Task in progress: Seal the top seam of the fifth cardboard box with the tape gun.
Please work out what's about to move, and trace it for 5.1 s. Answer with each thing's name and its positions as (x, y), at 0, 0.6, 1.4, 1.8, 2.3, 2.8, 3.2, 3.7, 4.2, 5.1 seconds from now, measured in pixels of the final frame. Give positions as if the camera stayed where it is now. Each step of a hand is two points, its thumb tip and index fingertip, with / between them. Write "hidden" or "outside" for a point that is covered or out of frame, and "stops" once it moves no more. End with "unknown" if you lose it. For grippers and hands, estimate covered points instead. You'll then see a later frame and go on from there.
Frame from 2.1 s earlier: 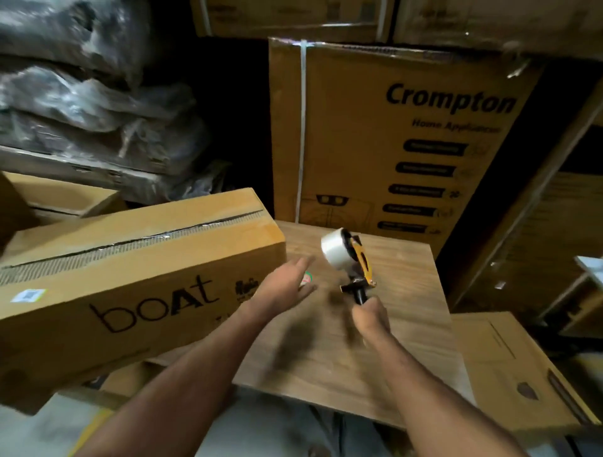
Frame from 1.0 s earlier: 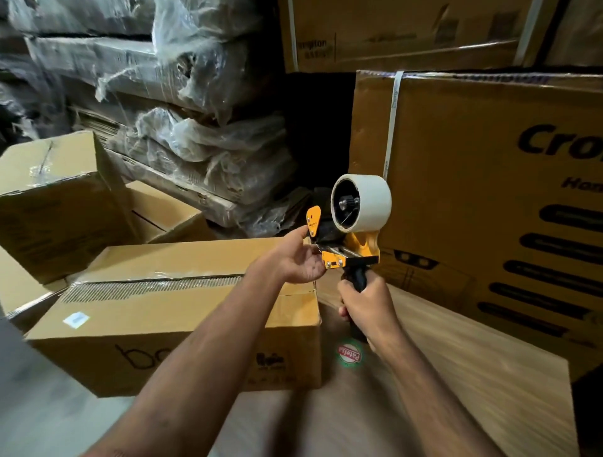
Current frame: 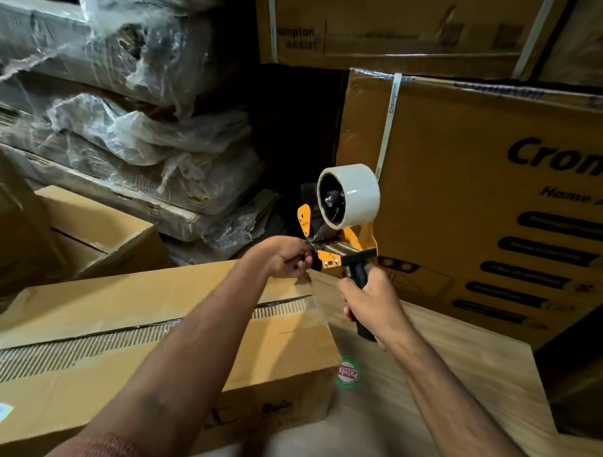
yellow tape gun with tape roll: (344, 234) (345, 238) (333, 273) (325, 275) (326, 275) (342, 311) (357, 348) (360, 355) (363, 362) (365, 416)
left hand: (308, 251)/(306, 253) (308, 249)/(316, 253) (302, 243)/(302, 246) (290, 251)/(289, 256) (292, 256)/(293, 259) (306, 265)/(293, 265) (308, 265)/(294, 246) (308, 335)/(320, 314) (317, 377)/(314, 316) (321, 392)/(325, 318)
right hand: (341, 280)/(344, 278) (340, 282)/(342, 284) (329, 317)/(327, 320) (325, 322)/(325, 322) (329, 320)/(326, 323) (342, 364)/(350, 375) (348, 410)/(358, 420) (354, 415)/(365, 427) (368, 436)/(369, 441) outside

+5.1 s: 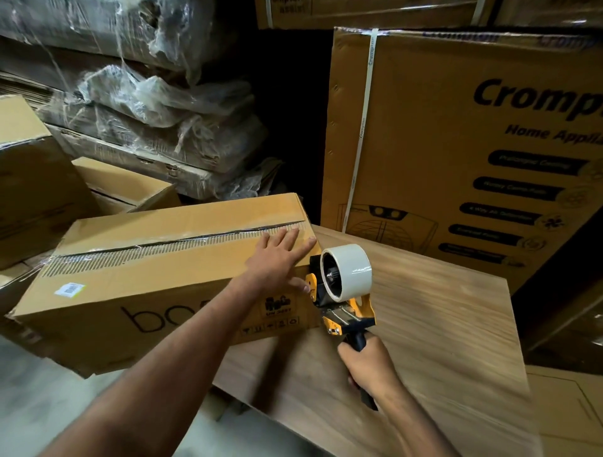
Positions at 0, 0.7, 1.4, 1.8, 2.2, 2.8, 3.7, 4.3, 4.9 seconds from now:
yellow tape gun with tape roll: (344, 302) (371, 289) (442, 367) (447, 362) stops
boAt cardboard box: (174, 278) (174, 278) (174, 278) (174, 278) (175, 271) (202, 273) (200, 272) stops
left hand: (311, 288)/(314, 235) (320, 277)/(313, 239) (381, 390)/(388, 354) (329, 266)/(322, 255) (317, 264)/(306, 222) (331, 262)/(327, 247) (316, 260)/(319, 257) (328, 310)/(321, 253) (315, 274)/(319, 250)
right hand: (343, 347)/(345, 352) (348, 335)/(353, 332) (426, 400)/(449, 407) (361, 311)/(359, 313) (337, 264)/(333, 262) (340, 233)/(335, 226) (329, 254)/(315, 256) (345, 258)/(328, 251) (327, 279)/(324, 255)

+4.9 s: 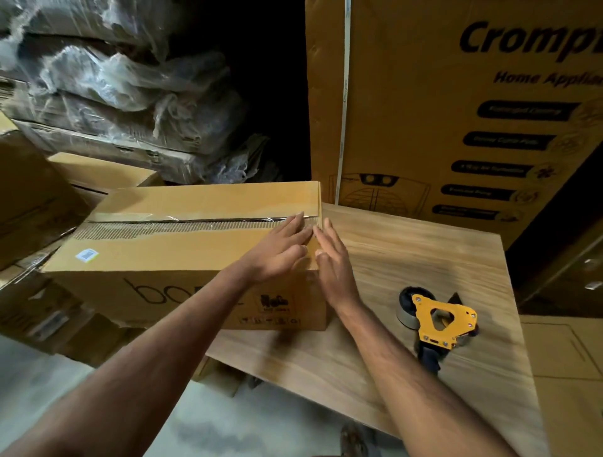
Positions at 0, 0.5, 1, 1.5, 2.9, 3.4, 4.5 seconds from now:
boAt cardboard box: (193, 253) (193, 253) (193, 253) (193, 253) (193, 253) (190, 252) (248, 260)
left hand: (306, 245)/(310, 221) (299, 223)/(297, 202) (302, 224)/(299, 202) (303, 223)/(300, 200) (303, 222)/(299, 201) (322, 224)/(302, 210) (294, 309)/(255, 261)
right hand: (320, 249)/(315, 227) (320, 245)/(309, 229) (306, 192)/(306, 179) (316, 188)/(314, 190) (306, 240)/(323, 227) (315, 281)/(325, 242) (282, 254)/(284, 239)

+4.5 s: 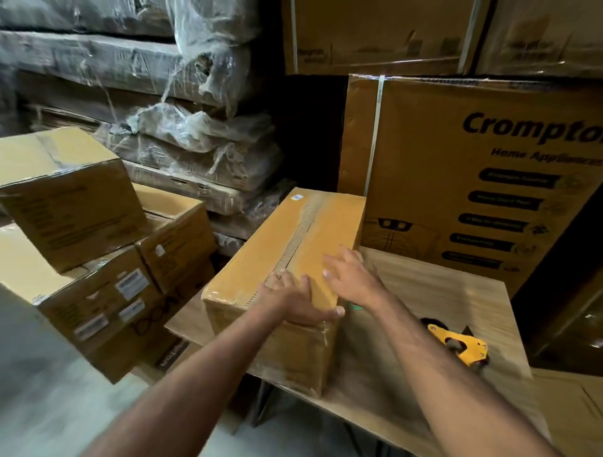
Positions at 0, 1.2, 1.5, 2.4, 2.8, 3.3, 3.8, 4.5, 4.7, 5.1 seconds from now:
yellow tape gun with tape roll: (459, 346) (459, 346) (452, 350) (393, 243) (382, 217) (403, 214) (404, 210) (408, 217) (401, 220) (399, 225)
boAt cardboard box: (287, 278) (264, 264) stops
left hand: (337, 312)/(300, 275) (304, 291)/(295, 248) (385, 371)/(390, 345) (401, 237)/(388, 174) (292, 199)/(320, 232) (362, 209)/(360, 225) (373, 213)/(379, 218) (365, 189)/(359, 196) (359, 196)/(353, 202) (358, 202)/(352, 206)
right hand: (326, 269)/(324, 259) (341, 292)/(361, 273) (418, 385)/(453, 383) (379, 283)/(377, 285) (365, 264)/(365, 273) (391, 255)/(389, 264) (408, 243)/(410, 246) (408, 244)/(411, 248) (401, 246)/(405, 250) (398, 248)/(400, 253)

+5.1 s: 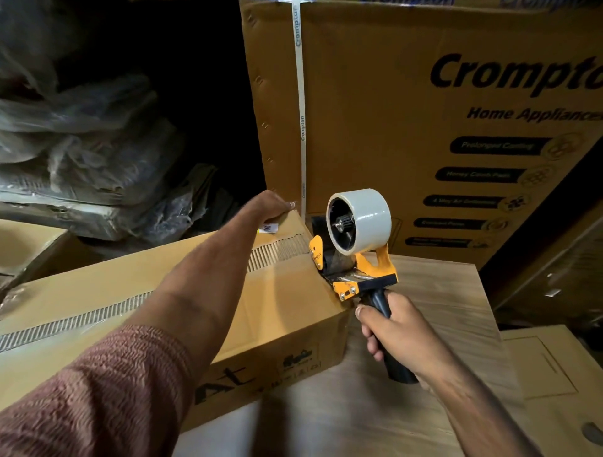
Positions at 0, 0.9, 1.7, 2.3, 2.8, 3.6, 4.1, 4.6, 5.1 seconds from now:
yellow tape gun with tape roll: (354, 256) (396, 325) (405, 372) (406, 375) (394, 369) (395, 409) (462, 410) (493, 447) (517, 446)
boAt cardboard box: (179, 325) (179, 325) (179, 325) (179, 325) (179, 325) (179, 325) (179, 325) (179, 325) (163, 318)
left hand: (294, 205)/(287, 213) (304, 207)/(289, 217) (330, 239)/(330, 235) (319, 305)/(333, 270) (334, 316)/(332, 267) (333, 332)/(331, 265) (386, 420)/(383, 391) (398, 421)/(392, 399) (349, 290)/(320, 242)
right hand: (358, 307)/(361, 315) (394, 373)/(398, 382) (396, 408)/(400, 413) (387, 397)/(397, 410) (371, 392)/(377, 402) (362, 408)/(379, 422) (419, 441)/(433, 439) (452, 432)/(463, 434) (393, 362)/(391, 359)

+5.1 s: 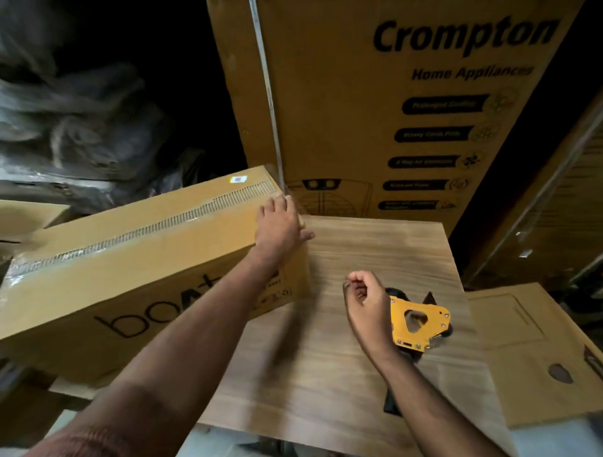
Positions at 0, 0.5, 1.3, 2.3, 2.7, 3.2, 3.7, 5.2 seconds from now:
boAt cardboard box: (155, 269) (168, 271) (173, 266) (175, 268) (168, 267) stops
left hand: (313, 231)/(287, 193) (303, 222)/(296, 222) (294, 225)/(292, 223) (314, 286)/(294, 231) (304, 287)/(296, 229) (285, 230)/(278, 210) (285, 230)/(278, 209) (286, 228)/(276, 226)
right hand: (348, 285)/(345, 281) (328, 217)/(322, 212) (307, 185)/(309, 183) (312, 232)/(296, 226) (307, 257)/(303, 229) (296, 242)/(286, 218) (282, 189)/(281, 175) (301, 265)/(311, 241)

